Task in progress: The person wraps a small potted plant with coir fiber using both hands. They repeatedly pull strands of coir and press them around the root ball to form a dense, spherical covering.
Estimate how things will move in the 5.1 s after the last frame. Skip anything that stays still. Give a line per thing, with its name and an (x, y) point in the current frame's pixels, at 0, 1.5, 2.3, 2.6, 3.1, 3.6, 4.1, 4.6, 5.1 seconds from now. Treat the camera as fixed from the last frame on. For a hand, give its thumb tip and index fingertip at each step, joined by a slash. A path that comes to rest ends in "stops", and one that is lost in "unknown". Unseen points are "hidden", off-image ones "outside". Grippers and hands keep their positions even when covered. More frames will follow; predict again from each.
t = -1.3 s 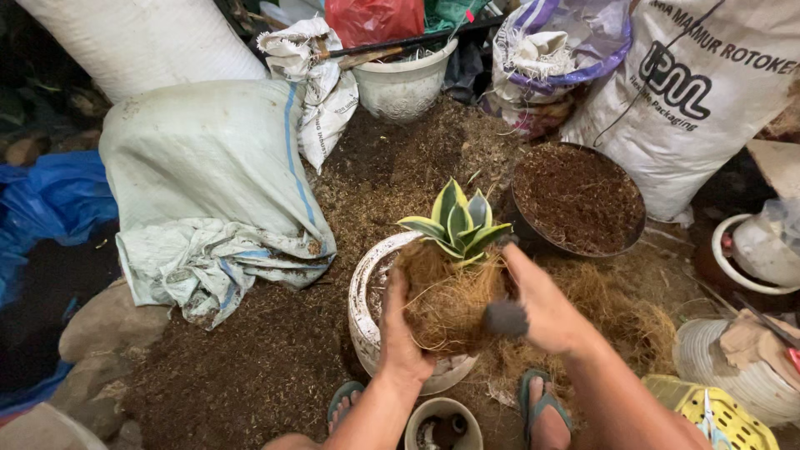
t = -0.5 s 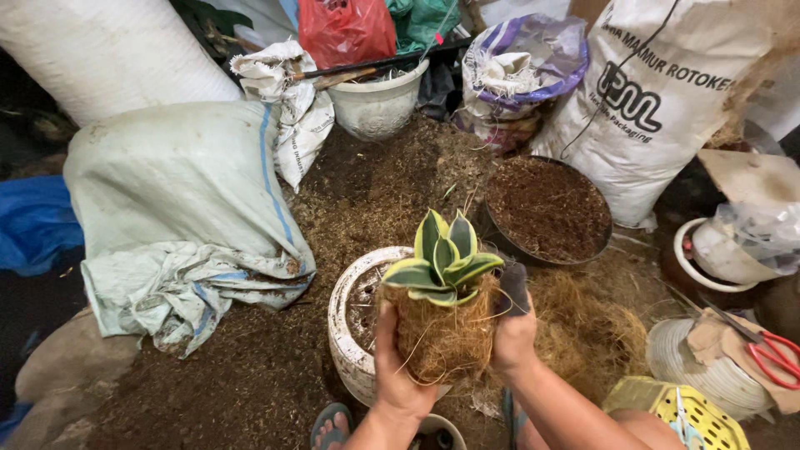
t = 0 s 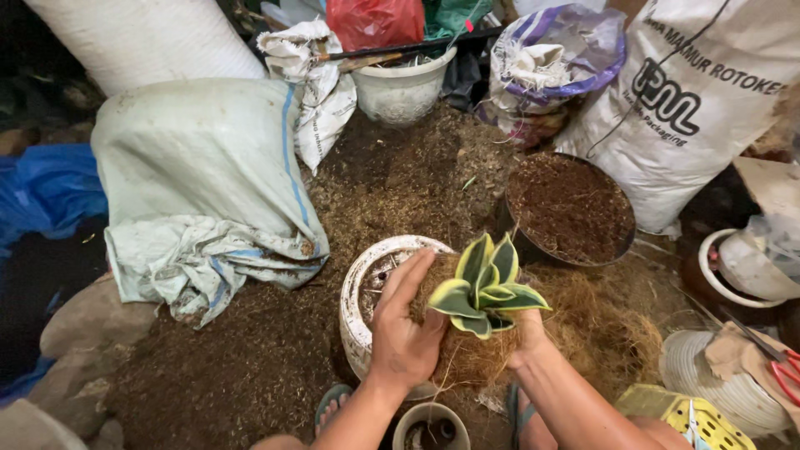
snake plant in coir ball: (472, 323) (474, 285) (448, 311) (458, 302) (447, 288) (444, 288) (450, 293) (474, 288) (488, 286)
left hand: (445, 300)/(429, 250) (430, 301)/(416, 245) (373, 272)/(436, 266) (379, 278)/(452, 274) (375, 277)/(423, 262) (372, 291)/(420, 268) (378, 296)/(436, 273) (375, 268)/(399, 240) (498, 369)/(454, 259)
right hand: (510, 275)/(478, 278) (517, 274)/(480, 268) (526, 287)/(487, 265) (524, 270)/(489, 259) (443, 310)/(467, 261) (428, 336)/(477, 268) (487, 322)/(507, 267) (535, 265)/(490, 260) (517, 268)/(483, 265)

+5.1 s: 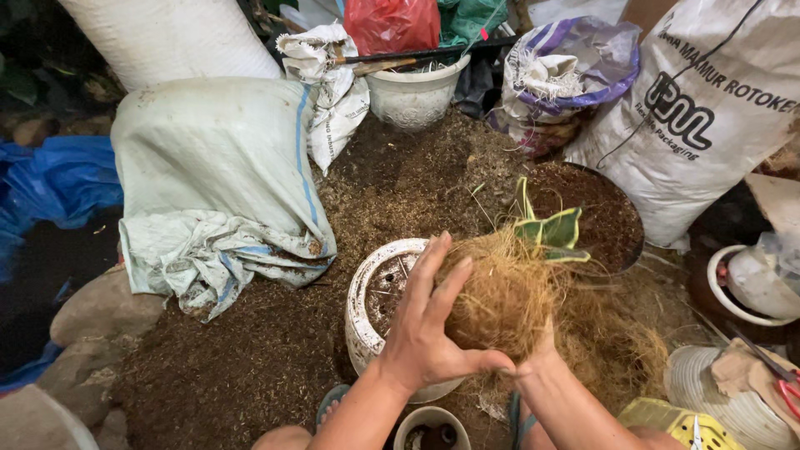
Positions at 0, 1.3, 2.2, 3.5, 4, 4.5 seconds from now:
snake plant in coir ball: (498, 290) (452, 306) (473, 281) hidden hidden hidden
left hand: (507, 373)/(466, 261) (385, 269)/(449, 261) (409, 292)/(435, 269) (379, 291)/(409, 280) (289, 391)/(318, 381) (307, 399)/(335, 388)
right hand: (527, 273)/(492, 269) (542, 297)/(490, 273) (549, 280)/(498, 266) unknown

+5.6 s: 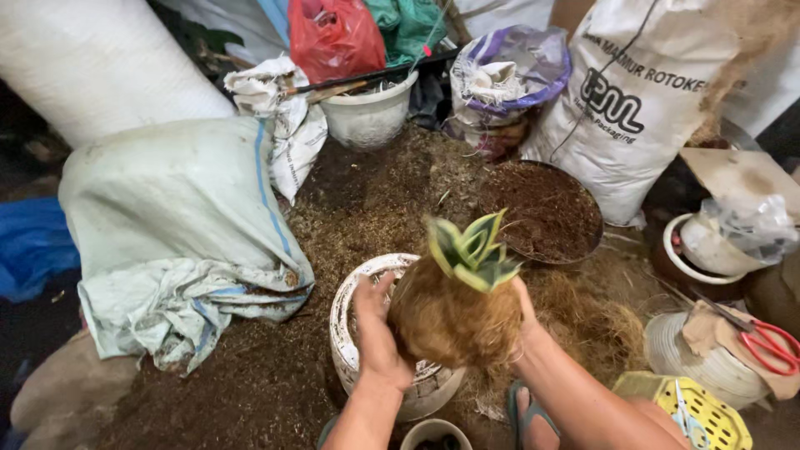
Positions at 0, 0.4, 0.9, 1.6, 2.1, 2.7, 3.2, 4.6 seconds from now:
snake plant in coir ball: (456, 307) (480, 292) (474, 297) (474, 294) (473, 280) (482, 289) (478, 294) (431, 270)
left hand: (364, 285)/(402, 281) (419, 264)/(461, 256) (415, 272)/(456, 259) (414, 257)/(459, 258) (415, 261)/(449, 258) (420, 267)/(445, 264) (488, 311)/(453, 258) (393, 236)/(421, 229)
right hand: (486, 260)/(462, 270) (570, 261)/(523, 245) (568, 284)/(524, 265) (544, 259)/(513, 255) (489, 283)/(522, 234) (561, 273)/(516, 248) (535, 268)/(502, 263) (632, 257)/(615, 249)

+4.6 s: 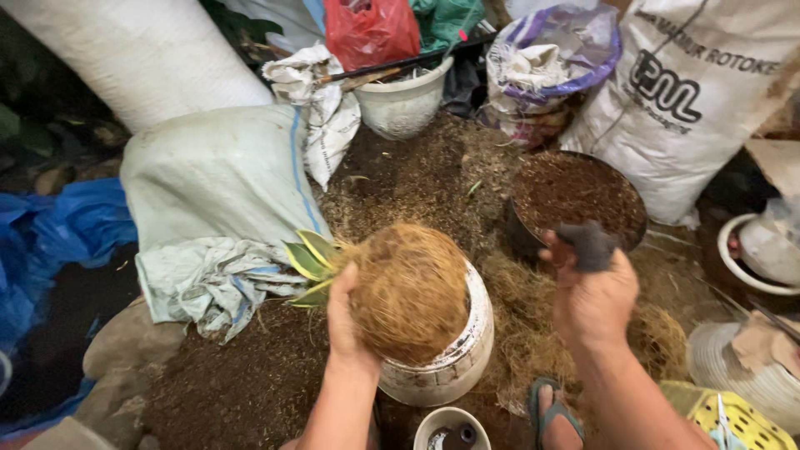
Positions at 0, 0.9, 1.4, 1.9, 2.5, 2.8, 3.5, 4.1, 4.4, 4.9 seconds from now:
snake plant in coir ball: (402, 291) (397, 333) (312, 274) (299, 266) (361, 275) (398, 307) (376, 299) (398, 311) (368, 281) (396, 339)
left hand: (357, 270)/(384, 254) (341, 285)/(383, 273) (243, 276)/(286, 240) (232, 265)/(267, 238) (314, 259)/(330, 245) (345, 270)/(382, 257) (316, 269)/(360, 249) (342, 273)/(379, 257) (317, 258)/(333, 243) (356, 310)/(381, 277)
right hand: (581, 234)/(565, 229) (478, 294)/(474, 294) (465, 388)/(457, 386) (616, 359)/(609, 350) (583, 178)/(573, 160) (414, 207)/(409, 206) (393, 254)/(386, 256) (416, 230)/(418, 219) (438, 391)/(428, 384) (398, 263)/(395, 254)

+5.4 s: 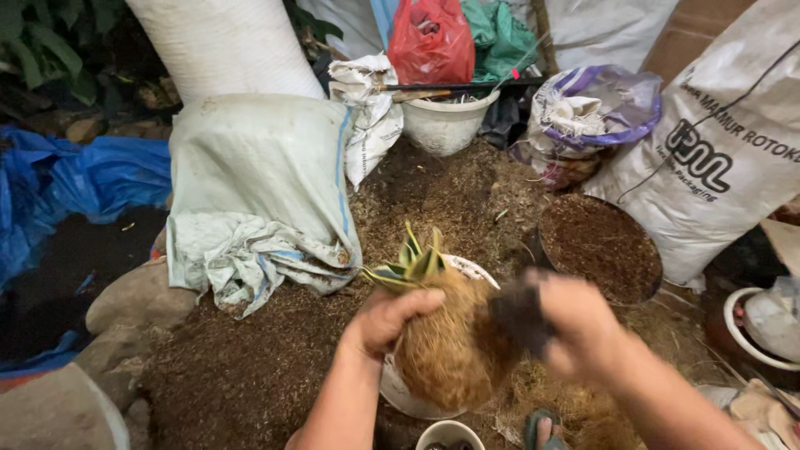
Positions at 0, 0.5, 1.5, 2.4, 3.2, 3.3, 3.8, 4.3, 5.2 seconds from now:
snake plant in coir ball: (450, 335) (440, 317) (456, 338) (456, 333) (449, 324) (443, 317) (453, 333) (445, 320) (449, 333)
left hand: (438, 299)/(448, 277) (429, 294)/(436, 271) (459, 310)/(457, 277) (464, 296)/(455, 274) (459, 283)/(451, 278) (457, 281)/(449, 277) (472, 294)/(465, 291) (468, 288)/(454, 277) (452, 288)/(452, 277)
right hand: (520, 323)/(512, 322) (452, 401)/(443, 397) (489, 259)/(478, 256) (459, 316)/(445, 297) (435, 356)/(426, 329) (427, 408)/(421, 378) (484, 265)/(468, 259) (473, 366)/(468, 352) (505, 343)/(499, 333)

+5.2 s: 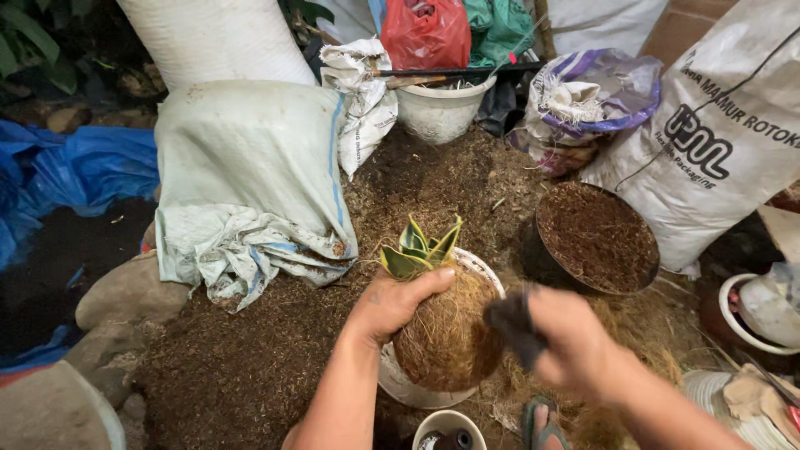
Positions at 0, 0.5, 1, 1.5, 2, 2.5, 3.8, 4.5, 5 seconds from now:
snake plant in coir ball: (445, 323) (437, 308) (463, 337) (441, 326) (497, 360) (504, 366) (476, 327) (488, 338) (472, 327)
left hand: (448, 277)/(448, 266) (418, 258)/(425, 248) (450, 287)/(456, 264) (429, 281)/(446, 265) (485, 305)/(465, 327) (491, 334)/(490, 316) (472, 294)/(474, 273) (481, 304)/(484, 281) (474, 297)/(475, 273)
right hand: (503, 331)/(497, 322) (464, 385)/(442, 373) (473, 252)/(465, 252) (501, 373)/(485, 364) (522, 307)/(510, 309) (562, 282)/(550, 278) (464, 385)/(449, 369) (487, 314)/(479, 293) (527, 308)/(517, 291)

